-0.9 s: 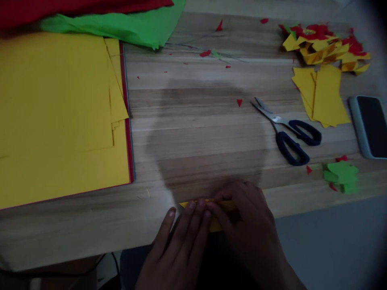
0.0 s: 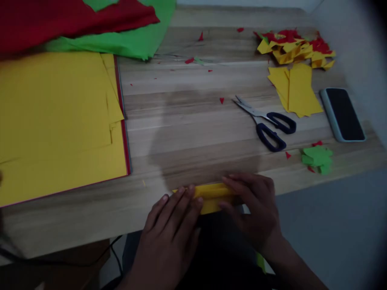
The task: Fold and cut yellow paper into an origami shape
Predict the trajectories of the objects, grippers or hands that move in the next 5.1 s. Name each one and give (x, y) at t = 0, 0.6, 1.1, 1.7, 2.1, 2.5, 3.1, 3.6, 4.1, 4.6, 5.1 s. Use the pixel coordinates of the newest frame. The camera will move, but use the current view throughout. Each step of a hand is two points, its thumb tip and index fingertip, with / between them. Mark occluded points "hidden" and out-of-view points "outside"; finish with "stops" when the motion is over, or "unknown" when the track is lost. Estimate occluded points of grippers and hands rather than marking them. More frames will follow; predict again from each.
folded yellow paper strip: (209, 197) (204, 202) (201, 199) (201, 198) (202, 199) (202, 199) (202, 197) (210, 197) (207, 197) (199, 199) (202, 200)
left hand: (195, 223)/(200, 199) (188, 202)/(191, 202) (189, 194)/(187, 197) (186, 195)/(186, 198) (188, 193)/(186, 198) (189, 192)/(187, 198) (186, 221)/(195, 198) (182, 225)/(197, 197) (172, 221)/(189, 196) (167, 218)/(187, 199) (174, 214)/(191, 197)
right hand: (224, 195)/(223, 183) (216, 199)/(217, 201) (214, 185)/(217, 199) (213, 184)/(215, 198) (214, 185)/(218, 195) (221, 220)/(208, 209) (204, 216)/(194, 192) (237, 220)/(229, 198) (234, 205)/(229, 192) (212, 213)/(196, 196) (224, 216)/(217, 201)

